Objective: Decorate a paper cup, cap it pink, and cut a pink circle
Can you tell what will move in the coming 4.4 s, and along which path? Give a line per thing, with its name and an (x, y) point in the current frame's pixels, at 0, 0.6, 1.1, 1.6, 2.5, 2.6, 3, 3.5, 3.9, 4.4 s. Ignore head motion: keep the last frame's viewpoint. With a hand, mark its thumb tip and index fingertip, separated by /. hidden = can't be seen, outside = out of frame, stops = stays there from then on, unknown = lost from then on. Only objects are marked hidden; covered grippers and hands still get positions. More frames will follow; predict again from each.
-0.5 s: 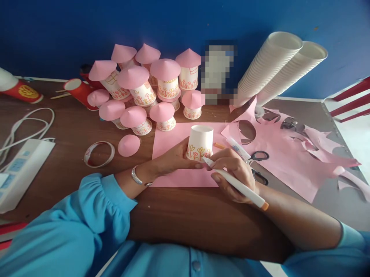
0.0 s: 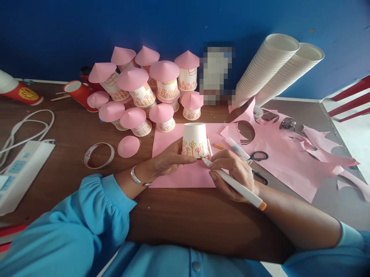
left hand: (199, 160)/(208, 146) (200, 161)/(209, 147) (200, 159)/(209, 146) (201, 162)/(205, 145) (202, 164)/(205, 144) (201, 162)/(204, 140) (203, 164)/(206, 144) (201, 164)/(204, 151) (199, 162)/(205, 146) (202, 168)/(208, 153)
right hand: (212, 170)/(211, 173) (212, 167)/(209, 168) (213, 169)/(211, 171) (211, 169)/(208, 170) (213, 172)/(210, 173) (213, 171)/(212, 169) (212, 169)/(212, 166) (211, 178)/(209, 175) (212, 174)/(210, 171) (208, 175)/(207, 173)

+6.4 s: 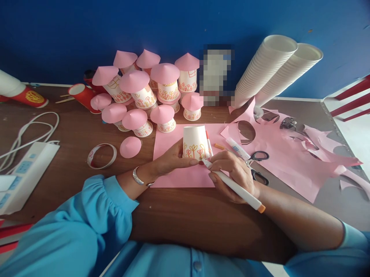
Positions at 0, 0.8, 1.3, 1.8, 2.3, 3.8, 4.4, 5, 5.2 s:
white marker with orange end: (234, 185) (232, 186) (239, 181) (237, 179) (238, 180) (239, 186) (235, 184) (240, 184) (239, 177)
left hand: (201, 162)/(205, 150) (203, 171)/(206, 154) (201, 170)/(205, 149) (201, 162)/(206, 143) (202, 162)/(206, 144) (199, 160)/(204, 146) (201, 165)/(203, 146) (199, 163)/(204, 145) (198, 161)/(204, 143)
right hand: (212, 171)/(209, 173) (210, 173)/(207, 173) (217, 170)/(215, 168) (216, 169)/(214, 164) (214, 171)/(215, 168) (215, 170)/(213, 173) (213, 169)/(211, 172) (215, 171)/(214, 171) (216, 166)/(216, 162)

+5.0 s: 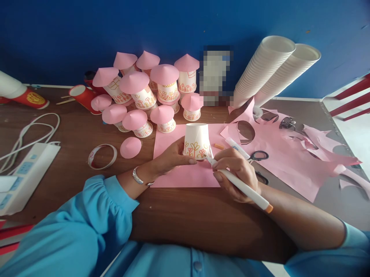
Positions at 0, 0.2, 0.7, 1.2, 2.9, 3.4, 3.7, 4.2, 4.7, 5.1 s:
white paper cup with flower drawings: (197, 142) (196, 141) (199, 143) (195, 140) (195, 147) (195, 147) (195, 147) (197, 144) (192, 136) (191, 138)
white marker with orange end: (240, 184) (238, 176) (233, 183) (236, 187) (224, 148) (222, 150) (222, 151) (222, 146) (234, 151) (228, 152)
right hand: (215, 171)/(214, 171) (216, 166)/(216, 162) (211, 172)/(211, 169) (213, 174)/(207, 172) (201, 159)/(214, 133) (200, 161)/(210, 135) (200, 161)/(209, 136) (203, 155)/(210, 131) (206, 160)/(224, 132) (205, 156)/(215, 136)

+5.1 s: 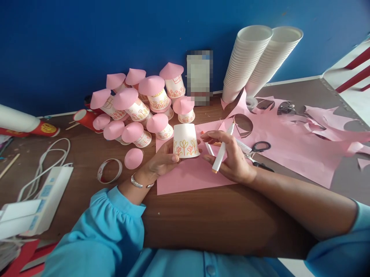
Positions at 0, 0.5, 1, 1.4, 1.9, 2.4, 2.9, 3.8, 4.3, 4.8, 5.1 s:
white paper cup with flower drawings: (186, 142) (190, 143) (188, 142) (185, 139) (182, 136) (176, 146) (182, 150) (182, 146) stops
white marker with orange end: (223, 149) (222, 148) (221, 151) (220, 157) (221, 158) (229, 163) (251, 206) (223, 176) (219, 177) (216, 173) (219, 176)
left hand: (181, 157)/(192, 141) (189, 161)/(195, 137) (189, 160)/(195, 137) (184, 153)/(191, 138) (179, 150)/(191, 136) (174, 161)/(184, 143) (180, 167)/(188, 146) (181, 160)/(188, 146) (184, 161)/(187, 144) (188, 167)/(183, 142) (189, 166)/(183, 143)
right hand: (202, 157)/(207, 136) (202, 159)/(205, 138) (202, 158)/(203, 141) (206, 163)/(203, 146) (208, 162)/(201, 148) (213, 164)/(200, 145) (219, 184)/(215, 178) (201, 170)/(198, 166) (202, 168)/(192, 163) (204, 179)/(191, 154) (201, 171)/(196, 163)

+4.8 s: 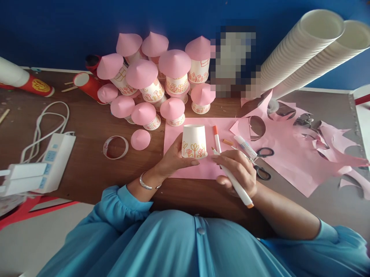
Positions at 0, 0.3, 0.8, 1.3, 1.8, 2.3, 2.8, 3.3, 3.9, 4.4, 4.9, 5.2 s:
left hand: (200, 163)/(195, 135) (201, 162)/(195, 135) (203, 164)/(197, 139) (203, 165)/(197, 138) stops
right hand: (218, 181)/(211, 156) (214, 170)/(213, 164) (212, 171)/(210, 167) (211, 171)/(209, 168) (210, 170)/(209, 168) (210, 170)/(209, 169) (211, 167)/(209, 166) (211, 171)/(209, 169) (209, 169)/(208, 168) (209, 171)/(207, 170) stops

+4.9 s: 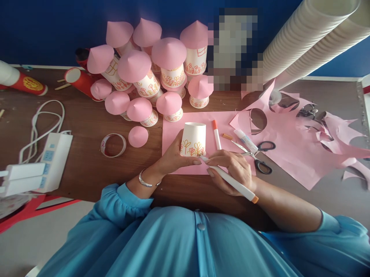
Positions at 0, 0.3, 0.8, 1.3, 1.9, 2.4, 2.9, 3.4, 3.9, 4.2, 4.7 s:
white marker with orange end: (230, 180) (230, 179) (228, 179) (234, 178) (237, 178) (235, 178) (235, 176) (235, 179) stops
left hand: (203, 163)/(195, 135) (202, 164)/(195, 135) (203, 164)/(195, 136) (199, 162)/(196, 131) (195, 157)/(201, 136) (196, 159)/(200, 137) stops
right hand: (210, 167)/(206, 166) (211, 166)/(207, 165) (209, 167)/(207, 166) (213, 168)/(211, 165) (217, 165)/(214, 165) (214, 165)/(212, 164) (215, 163)/(213, 161) (215, 166)/(211, 165) (214, 167)/(210, 165) (214, 166)/(210, 164) (213, 166)/(211, 167)

